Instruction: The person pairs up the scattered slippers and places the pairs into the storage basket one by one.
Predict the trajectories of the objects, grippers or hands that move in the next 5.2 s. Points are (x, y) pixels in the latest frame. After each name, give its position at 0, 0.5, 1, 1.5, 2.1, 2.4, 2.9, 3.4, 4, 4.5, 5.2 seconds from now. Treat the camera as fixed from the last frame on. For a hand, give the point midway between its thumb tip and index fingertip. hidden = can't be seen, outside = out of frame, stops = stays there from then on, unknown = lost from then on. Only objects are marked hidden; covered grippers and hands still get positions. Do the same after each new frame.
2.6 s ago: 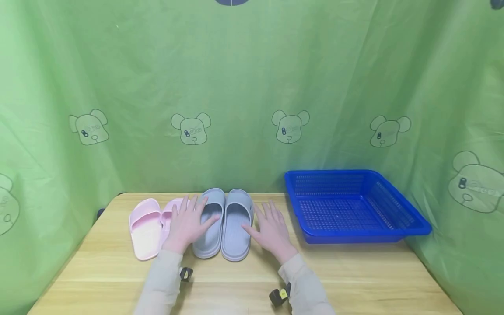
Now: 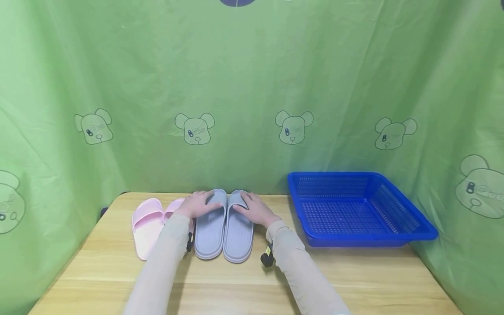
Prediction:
gray slipper: (239, 226) (240, 226) (241, 227) (241, 225) (243, 224) (244, 223) (246, 222) (249, 220) (251, 219) (253, 218) (258, 215)
left hand: (230, 196) (231, 198) (232, 199) (231, 197) (229, 195) (227, 196) (223, 195) (217, 195) (212, 195) (208, 196) (205, 196)
right hand: (250, 198) (250, 198) (250, 197) (249, 195) (251, 193) (252, 193) (256, 191) (260, 190) (265, 190) (269, 189) (277, 188)

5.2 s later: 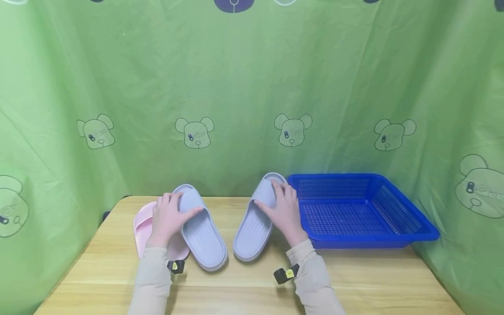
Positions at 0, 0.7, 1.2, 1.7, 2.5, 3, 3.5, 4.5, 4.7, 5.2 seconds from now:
gray slipper: (201, 226) (201, 224) (201, 224) (202, 223) (206, 220) (208, 218) (208, 217) (207, 216) (205, 216) (201, 217)
gray slipper: (257, 217) (260, 213) (259, 211) (259, 210) (258, 206) (258, 204) (256, 202) (250, 202) (249, 201) (246, 204)
right hand: (277, 190) (282, 186) (284, 184) (286, 184) (287, 184) (287, 183) (285, 183) (278, 185) stops

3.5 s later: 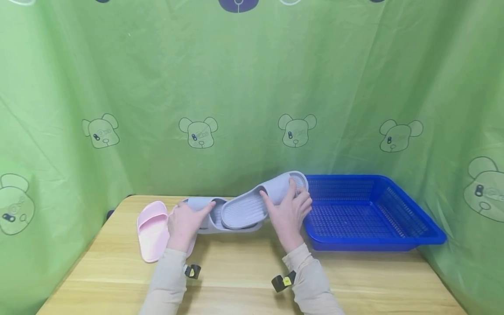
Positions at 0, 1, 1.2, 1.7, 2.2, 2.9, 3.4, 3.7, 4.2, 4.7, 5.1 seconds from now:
gray slipper: (211, 217) (210, 216) (208, 216) (204, 217) (200, 216) (198, 214) (198, 214) (199, 213) (196, 213) stops
gray slipper: (259, 203) (253, 202) (252, 202) (249, 205) (247, 206) (243, 206) (241, 207) (240, 208) (235, 207) (234, 209) (233, 213)
left hand: (213, 204) (213, 204) (212, 205) (208, 204) (204, 201) (203, 201) (203, 201) (203, 201) (201, 201) stops
right hand: (289, 184) (281, 186) (281, 185) (279, 187) (277, 189) (273, 192) (271, 195) (269, 197) (264, 201) (263, 204) (256, 209)

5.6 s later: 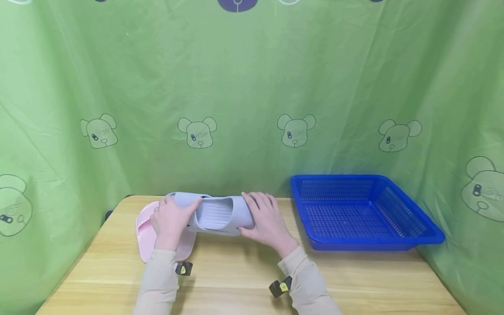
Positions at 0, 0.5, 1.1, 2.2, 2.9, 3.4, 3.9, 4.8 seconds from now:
gray slipper: (193, 214) (196, 213) (200, 213) (201, 214) (202, 214) (203, 212) stops
left hand: (199, 198) (203, 199) (206, 199) (207, 201) (209, 203) (211, 202) stops

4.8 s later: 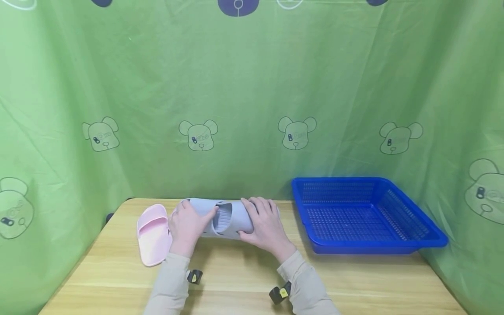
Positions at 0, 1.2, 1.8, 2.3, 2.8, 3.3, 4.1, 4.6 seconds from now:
gray slipper: (208, 216) (217, 210) (225, 206) (230, 203) (235, 201) (242, 197) (246, 194) (249, 193)
gray slipper: (234, 218) (244, 212) (255, 208) (261, 206) (267, 204) (274, 200) (278, 197) (281, 196)
left hand: (216, 206) (220, 199) (226, 200) (229, 198) (230, 198) (240, 202) (257, 214) (263, 218)
right hand: (253, 215) (264, 209) (275, 204) (279, 203) (285, 201) (292, 199) (295, 196) (298, 195)

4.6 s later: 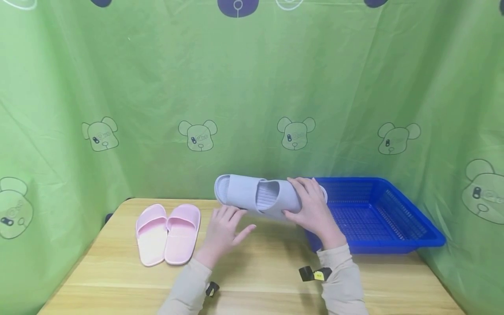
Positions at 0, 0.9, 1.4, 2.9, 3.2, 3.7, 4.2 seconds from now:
gray slipper: (248, 192) (258, 190) (266, 189) (286, 188) (290, 189) (295, 190) hidden
gray slipper: (280, 196) (291, 194) (300, 193) (320, 192) (324, 192) (328, 195) hidden
left hand: (263, 218) (274, 227) (281, 233) (310, 246) (318, 249) (324, 253) (330, 255)
right hand: (297, 195) (309, 192) (317, 191) (338, 190) (342, 191) (349, 193) unknown

